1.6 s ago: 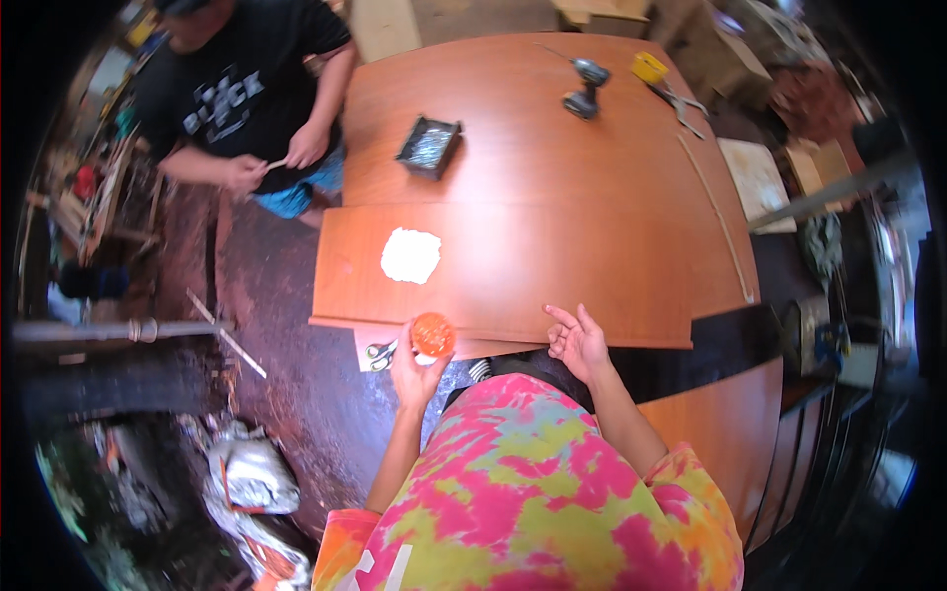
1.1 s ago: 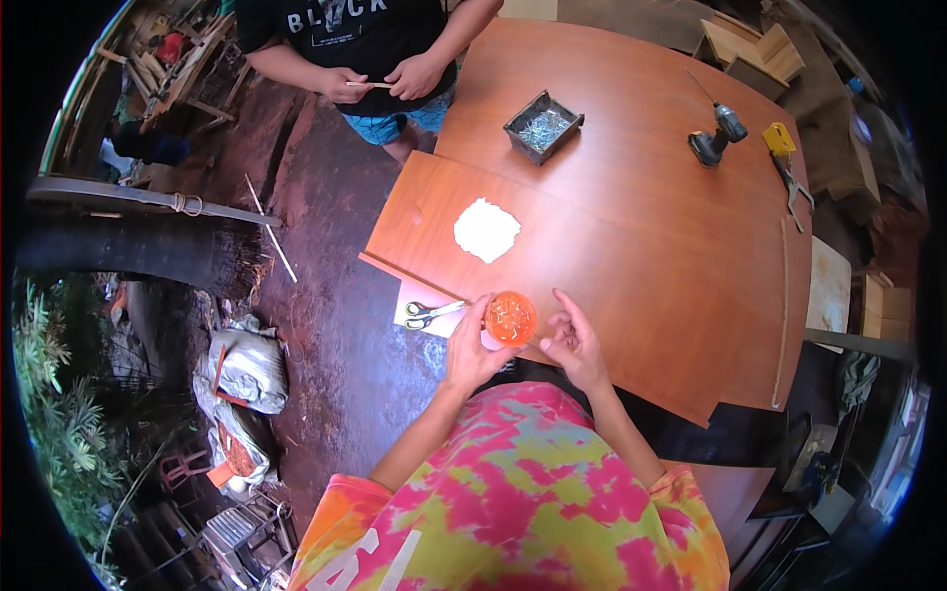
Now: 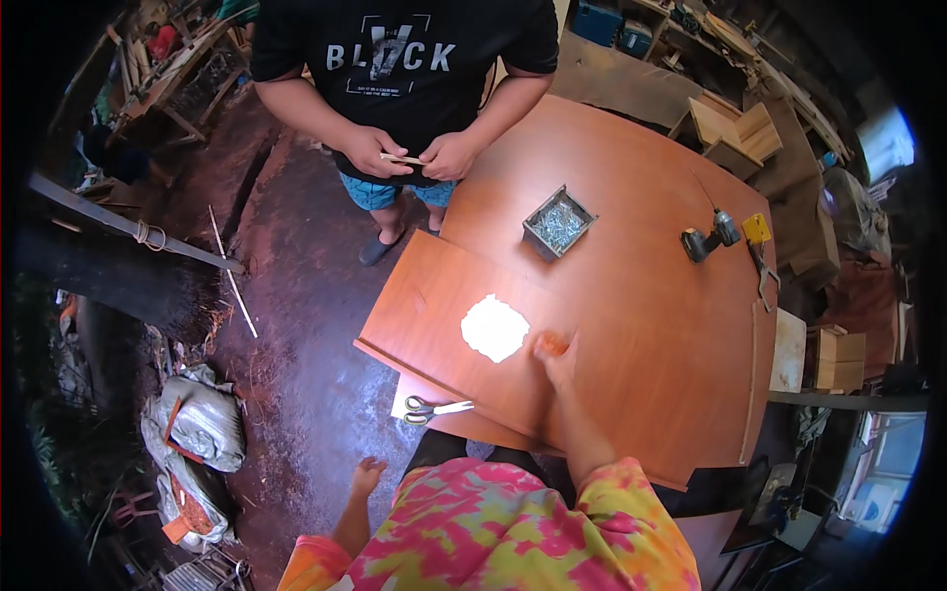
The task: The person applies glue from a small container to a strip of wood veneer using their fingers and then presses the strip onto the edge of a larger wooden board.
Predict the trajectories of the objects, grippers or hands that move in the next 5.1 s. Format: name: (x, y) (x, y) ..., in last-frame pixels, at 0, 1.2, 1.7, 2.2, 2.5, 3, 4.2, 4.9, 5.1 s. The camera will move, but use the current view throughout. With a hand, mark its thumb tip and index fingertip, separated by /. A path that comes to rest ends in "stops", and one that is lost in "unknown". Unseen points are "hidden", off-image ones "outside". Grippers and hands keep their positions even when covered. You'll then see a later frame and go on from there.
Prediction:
small orange glue cup: (550, 347) (581, 261) stops
white cloth rag: (494, 328) (508, 332) (415, 451) (401, 450) (357, 414) (342, 402) (334, 449) (329, 434) (331, 436)
left hand: (388, 460)/(377, 454) (367, 477)/(357, 471) (411, 424)/(432, 422) (384, 417)/(412, 423) (352, 396)/(366, 401) (324, 389)/(344, 389) (335, 436)/(353, 437) (306, 432)/(333, 415) (308, 437)/(332, 418)
right hand: (539, 343)/(583, 320) (527, 329)/(537, 305) (444, 446)/(453, 403) (424, 450)/(419, 422) (356, 455)/(349, 433) (341, 462)/(335, 440) (324, 473)/(326, 471) (354, 485)/(334, 459) (324, 466)/(329, 441)

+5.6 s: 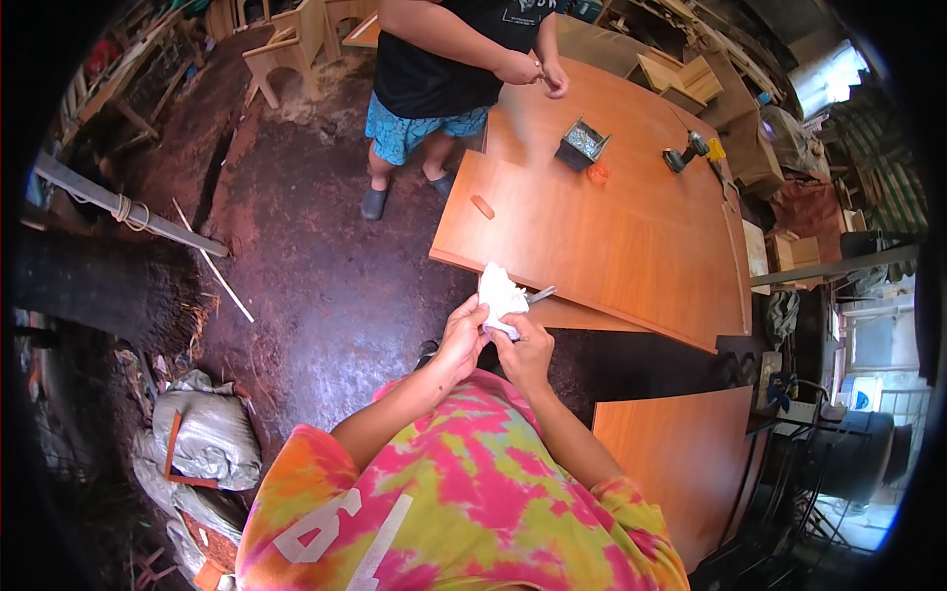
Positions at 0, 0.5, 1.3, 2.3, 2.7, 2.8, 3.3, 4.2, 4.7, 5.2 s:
small orange glue cup: (596, 173) (596, 173) (596, 173) (596, 173) (596, 173) (596, 173) (596, 173) (613, 169) (580, 224) (532, 242)
white cloth rag: (502, 300) (496, 274) (548, 274) (561, 248) (588, 243) (601, 231) (592, 174) (584, 184) stops
longer wood veneer strip: (482, 205) (482, 205) (482, 205) hidden hidden hidden hidden (531, 199) (511, 214) (483, 214)
shorter wood veneer strip: hidden hidden hidden hidden hidden hidden hidden (528, 205) (507, 220) (482, 220)
left hand: (485, 301)/(495, 287) (479, 272)/(489, 256) (538, 285)/(534, 260) (551, 244)/(551, 237) (551, 238)/(548, 244) (528, 228)/(521, 235) (486, 207)/(467, 210) (523, 200)/(525, 198) (507, 218)/(508, 219) (483, 216)/(481, 216)
right hand: (492, 326)/(500, 321) (539, 330)/(534, 318) (540, 321)/(544, 290) (584, 278)/(591, 244) (589, 254)/(594, 252) (600, 242)/(604, 240) (597, 192)/(598, 184) (607, 169)/(621, 161) (573, 226)/(596, 210) (519, 242)/(552, 233)

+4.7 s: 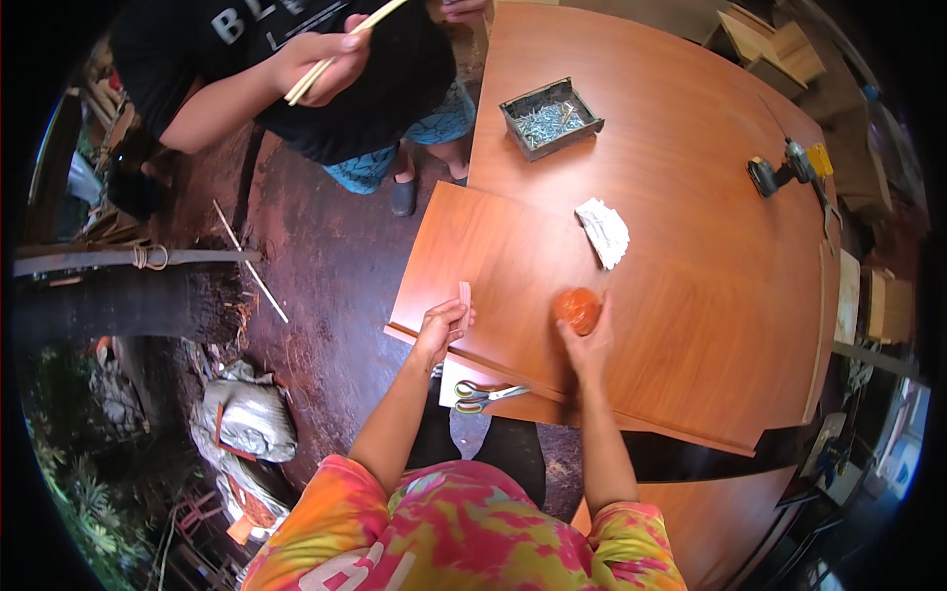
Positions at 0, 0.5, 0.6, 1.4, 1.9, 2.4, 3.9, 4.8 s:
small orange glue cup: (577, 310) (494, 339) (470, 335) (454, 320) (457, 329) stops
longer wood veneer strip: (465, 301) (443, 286) (437, 285) (430, 280) (418, 289) (367, 312) (393, 330) (386, 329)
shorter wood veneer strip: (465, 304) (447, 290) (440, 289) (435, 284) (431, 297) stops
left hand: (463, 302)/(471, 298) (446, 286)/(447, 282) (440, 282)/(440, 278) (433, 279)/(432, 278) (407, 286)/(415, 285) (369, 305)/(370, 313) (398, 320)/(405, 321) (387, 323)/(394, 322)
right hand: (561, 317)/(608, 288) (475, 339)/(525, 329) (454, 336)/(504, 329) (446, 320)/(495, 333) (384, 370)/(393, 369) (367, 319)/(370, 319) (407, 330)/(410, 330) (390, 325)/(397, 327)

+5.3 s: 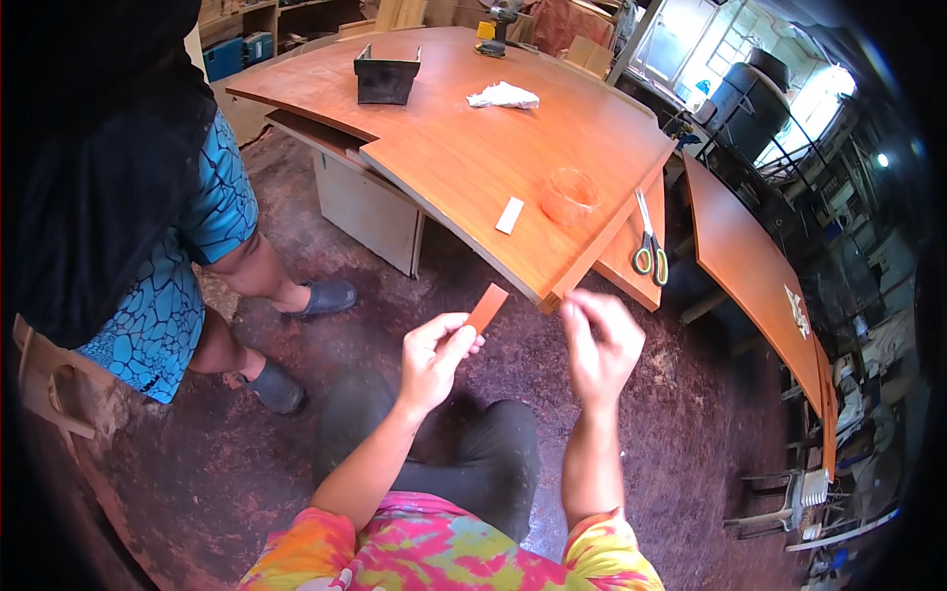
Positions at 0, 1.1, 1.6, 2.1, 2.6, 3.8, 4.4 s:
small orange glue cup: (568, 197) (568, 197) (568, 197) (568, 197) (487, 440) (400, 437) (416, 438)
longer wood veneer strip: (484, 310) hidden hidden (486, 128) (375, 309) (371, 374) (385, 378)
left hand: (469, 327)/(474, 315) (466, 150)/(476, 133) (484, 151)/(447, 150) (475, 141)/(475, 155) (361, 324)/(390, 314) (367, 390)/(386, 371) (383, 394)/(398, 366)
right hand: (561, 303)/(563, 294) (656, 252)/(663, 257) (649, 242)/(659, 245) (567, 196)/(604, 152) (504, 458)/(484, 360) (456, 472)/(463, 444) (399, 490)/(412, 429)

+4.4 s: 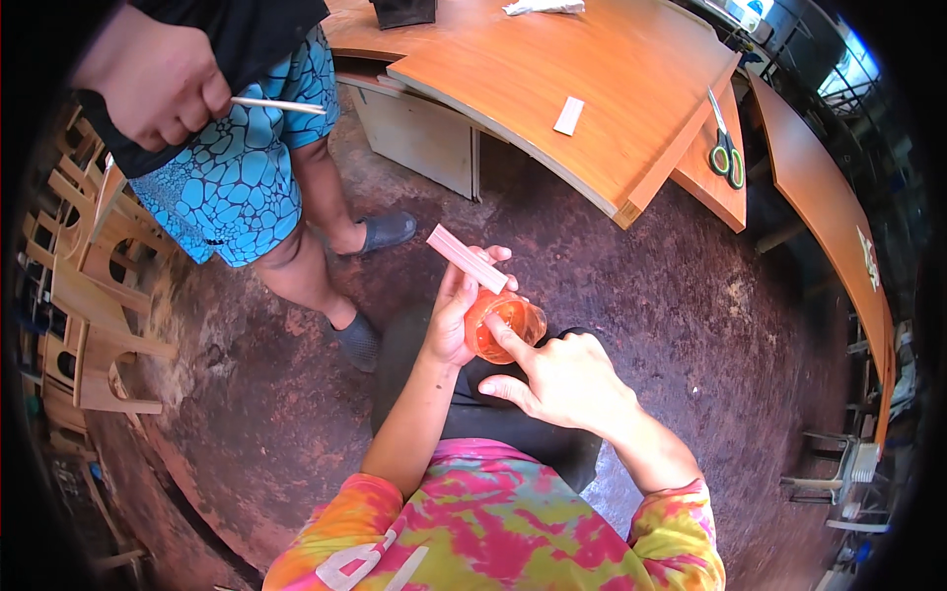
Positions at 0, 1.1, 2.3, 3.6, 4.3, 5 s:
small orange glue cup: (503, 327) (526, 384) (513, 408) (504, 400) (510, 397) (508, 372)
longer wood veneer strip: (468, 259) (534, 314) (538, 345) (526, 339) (533, 334) (514, 303)
left hand: (466, 276)/(481, 246) (514, 324)/(544, 317) (512, 349)/(547, 339) (503, 338)/(530, 343) (509, 341)/(536, 336) (493, 322)/(518, 307)
right hand: (486, 384)/(498, 317) (567, 362)/(553, 310) (545, 381)/(541, 321) (552, 366)/(552, 310) (536, 376)/(533, 322) (513, 419)/(510, 363)

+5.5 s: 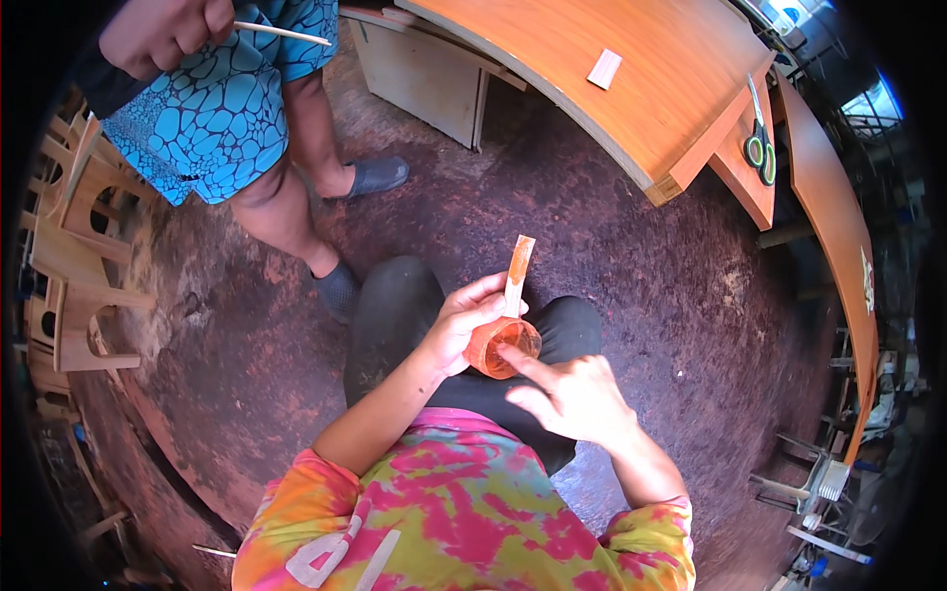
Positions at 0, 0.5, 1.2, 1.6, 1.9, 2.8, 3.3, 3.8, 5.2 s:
small orange glue cup: (503, 347) (506, 370) (496, 374) (497, 375) (496, 374) (494, 387) (492, 379) (531, 271) (596, 248)
longer wood veneer strip: (518, 275) (537, 296) (533, 304) (531, 305) (533, 302) (531, 321) (528, 307) (567, 241) (641, 208)
left hand: (499, 294)/(517, 275) (499, 307)/(527, 310) (497, 317)/(519, 325) (501, 319)/(518, 329) (499, 317)/(520, 325) (498, 332)/(521, 338) (496, 325)/(521, 327) (557, 266)/(553, 237) (624, 226)/(624, 191)
right hand: (510, 394)/(510, 345) (529, 370)/(525, 305) (533, 360)/(532, 296) (539, 332)/(542, 274) (534, 360)/(533, 299) (563, 322)/(567, 265) (548, 328)/(553, 276) (590, 289)/(622, 251) (661, 210)/(708, 174)

